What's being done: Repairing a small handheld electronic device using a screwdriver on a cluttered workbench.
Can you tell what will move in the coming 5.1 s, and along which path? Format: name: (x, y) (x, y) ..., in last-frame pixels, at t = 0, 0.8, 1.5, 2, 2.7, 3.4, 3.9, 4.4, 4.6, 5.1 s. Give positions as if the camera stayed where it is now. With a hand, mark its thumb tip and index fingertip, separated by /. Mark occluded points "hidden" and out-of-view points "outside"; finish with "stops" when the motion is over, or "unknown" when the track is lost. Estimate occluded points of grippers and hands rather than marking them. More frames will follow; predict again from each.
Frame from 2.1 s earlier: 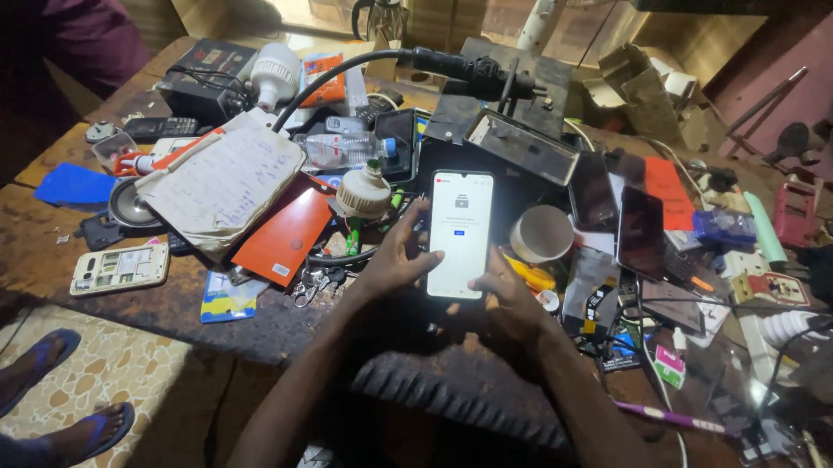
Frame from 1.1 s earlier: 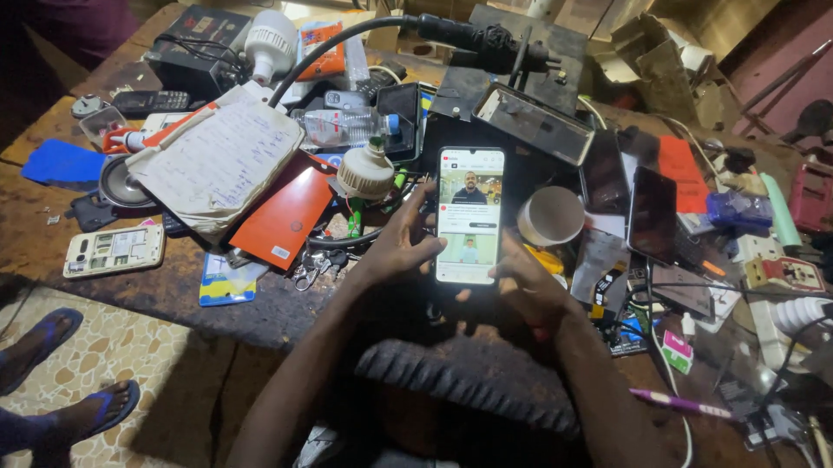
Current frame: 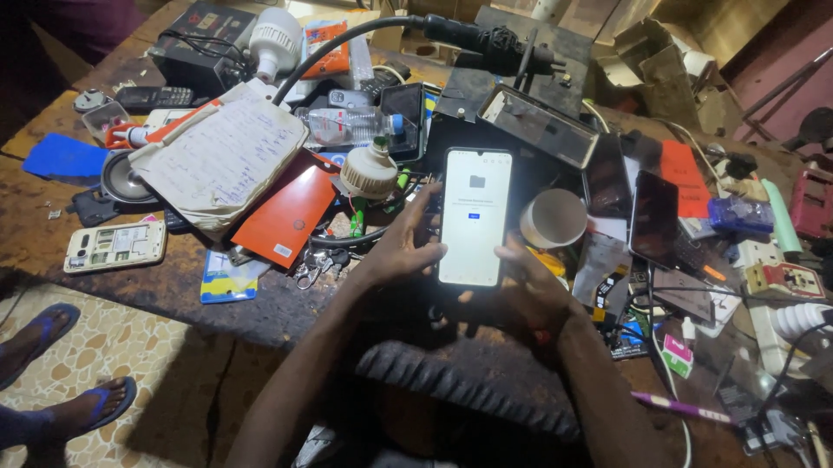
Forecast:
touchscreen smartphone: (475, 218) (475, 217) (476, 217) (471, 227) (447, 249) (312, 181) (198, 157) (192, 149) (182, 132) (126, 81)
left hand: (442, 247)/(450, 186) (442, 244)/(448, 180) (442, 241)/(447, 182) (437, 221)/(446, 194) (418, 249)/(454, 239) (257, 186)/(326, 158) (148, 160)/(208, 130) (143, 154)/(206, 125) (133, 133)/(192, 106) (62, 79)/(152, 46)
right hand: (483, 255)/(463, 228) (471, 266)/(469, 237) (488, 245)/(473, 233) (486, 258)/(467, 241) (467, 270)/(455, 238) (494, 241)/(463, 220) (452, 282)/(433, 251) (451, 286)/(432, 257) (446, 293)/(427, 263) (442, 288)/(425, 262)

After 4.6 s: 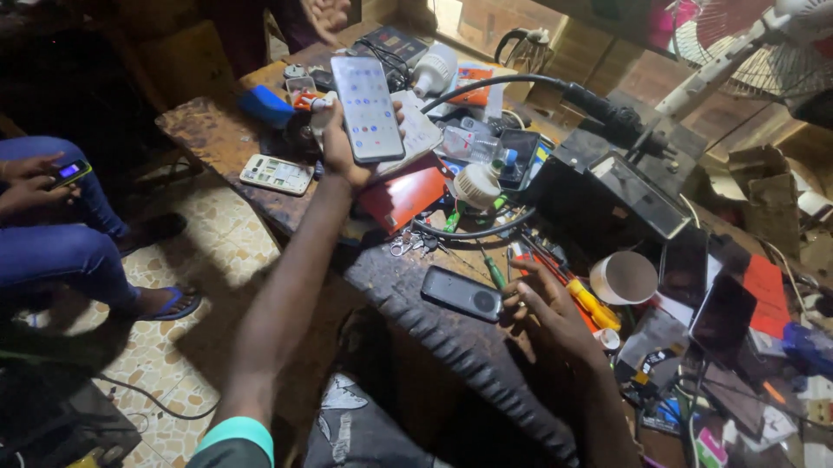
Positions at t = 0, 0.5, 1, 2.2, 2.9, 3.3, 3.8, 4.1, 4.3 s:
touchscreen smartphone: (366, 108) (350, 64) hidden hidden hidden hidden hidden hidden hidden
lime green phone with red battery: (70, 173) (70, 173) (70, 173) (81, 253) (205, 267) (389, 324) (403, 318) (406, 310) (413, 316)
small green-handled screwdriver: (491, 265) (491, 265) (491, 265) (491, 265) (491, 265) (493, 273) (515, 278) (516, 284) (518, 285)
left hand: (339, 98)/(379, 93) (316, 51)/(376, 47) (307, 215)/(333, 211) (90, 248)/(112, 249) (196, 263)/(208, 233) (388, 308)/(407, 298) (389, 286)/(428, 298) (384, 280)/(428, 285) (390, 285)/(429, 293)
right hand: (519, 291)/(509, 264) (518, 284)/(507, 263) (522, 293)/(514, 271) (502, 310)/(490, 285) (515, 297)/(509, 274) (490, 287)/(496, 263) (520, 289)/(510, 267) (514, 299)/(499, 271) (517, 299)/(500, 268)

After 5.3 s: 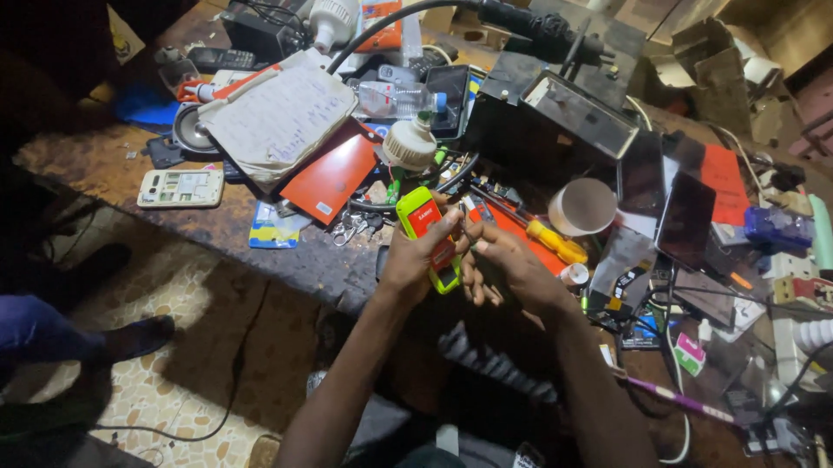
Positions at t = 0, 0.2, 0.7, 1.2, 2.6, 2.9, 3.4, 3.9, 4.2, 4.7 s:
lime green phone with red battery: (431, 239) (425, 235) (432, 239) (424, 235) (412, 270) (418, 307) (429, 325) (428, 331) stops
small green-handled screwdriver: (476, 256) (478, 259) (484, 260) (475, 260) (507, 292) (510, 304) (510, 306) (499, 296) (498, 294) (497, 302)
left hand: (457, 213)/(446, 200) (452, 208)/(438, 196) (446, 197)/(444, 195) (441, 206)/(430, 196) (448, 267)/(436, 250) (452, 292)/(441, 273) (401, 277)/(442, 276) (411, 279)/(449, 282) (414, 279)/(452, 283) (420, 280)/(451, 292)
right hand: (476, 246)/(457, 247) (470, 243)/(449, 242) (476, 238)/(454, 236) (469, 242)/(449, 236) (505, 300)/(508, 268) (515, 315)/(548, 291) (520, 317)/(546, 303) (500, 306)/(524, 292) (498, 304)/(520, 290) (488, 310)/(504, 310)

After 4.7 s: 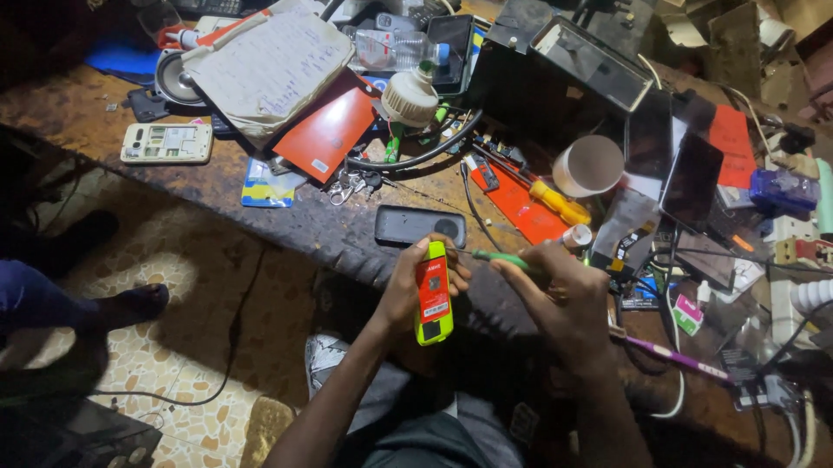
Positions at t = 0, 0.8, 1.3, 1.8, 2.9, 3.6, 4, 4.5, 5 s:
lime green phone with red battery: (433, 292) (432, 296) (432, 296) (429, 293) (429, 294) (428, 293) (412, 306) (402, 313) (401, 303)
small green-handled screwdriver: (501, 259) (497, 261) (494, 256) (490, 248) (486, 247) (485, 251) (494, 243) (454, 226) (456, 233)
left hand: (422, 238)/(453, 251) (441, 258)/(451, 256) (445, 256)/(457, 256) (432, 254)/(442, 253) (436, 253)/(445, 253) (441, 249)/(450, 249) (383, 251)/(417, 253) (368, 253)/(404, 260) (376, 244)/(406, 248)
right hand: (492, 266)/(508, 266) (503, 267)/(523, 267) (497, 260)/(518, 261) (489, 262)/(495, 238) (479, 256)/(491, 242) (478, 260)/(482, 247) (483, 252)/(493, 239) (449, 239)/(454, 227) (453, 245)/(462, 230)

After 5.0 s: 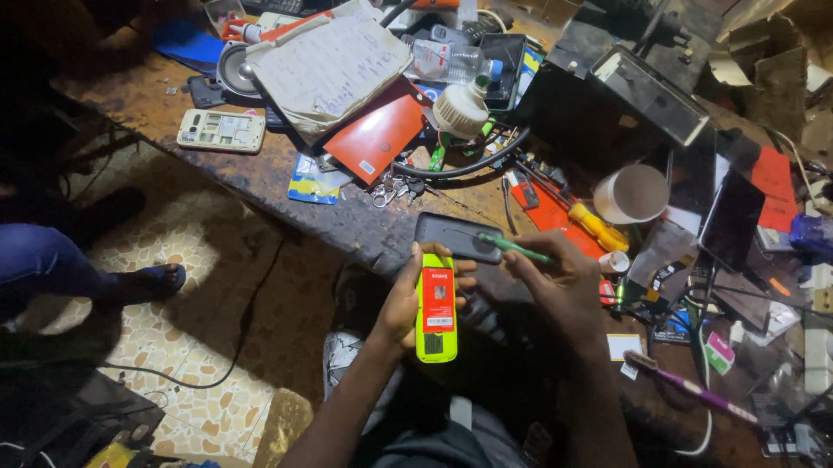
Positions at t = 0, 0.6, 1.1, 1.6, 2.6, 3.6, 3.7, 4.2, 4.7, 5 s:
small green-handled screwdriver: (502, 244) (493, 277) (484, 272) (482, 270) (482, 272) (492, 272) (494, 271) (516, 269) (525, 277) (524, 278)
left hand: (419, 247)/(447, 254) (419, 247)/(448, 261) (418, 244)/(450, 258) (416, 241)/(451, 255) (420, 241)/(450, 258) (431, 241)/(469, 266) (440, 243)/(467, 265) (453, 246)/(464, 264) (464, 254)/(460, 262) (462, 252)/(460, 260)
right hand: (499, 256)/(509, 242) (492, 290)/(501, 270) (480, 286)/(488, 265) (482, 282)/(489, 259) (482, 286)/(489, 266) (496, 295)/(497, 278) (496, 291)/(503, 277) (516, 279)/(522, 266) (533, 289)/(536, 277) (527, 290)/(535, 277)

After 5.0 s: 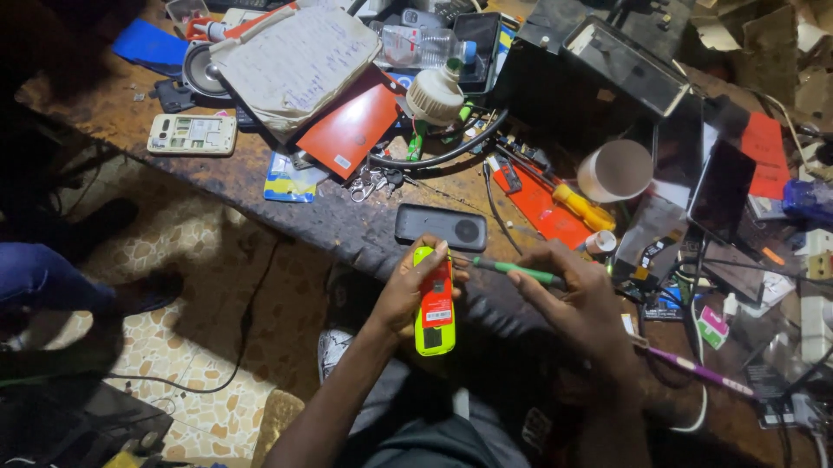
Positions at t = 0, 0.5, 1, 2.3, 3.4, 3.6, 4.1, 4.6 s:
small green-handled screwdriver: (505, 268) (502, 281) (500, 281) (531, 288) (505, 290) stops
left hand: (444, 244)/(443, 252) (445, 248)/(444, 252) (447, 245)/(448, 254) (469, 256)/(460, 276) (469, 254)/(473, 259) (470, 255)/(476, 257) (471, 253)/(466, 270) (470, 252)/(471, 258)
right hand: (509, 280)/(516, 266) (510, 302)/(516, 286) (511, 298)/(507, 280) (551, 297)/(564, 299) (517, 300)/(533, 297) (517, 306)/(533, 298) (513, 309)/(530, 304) (526, 299)/(525, 313)

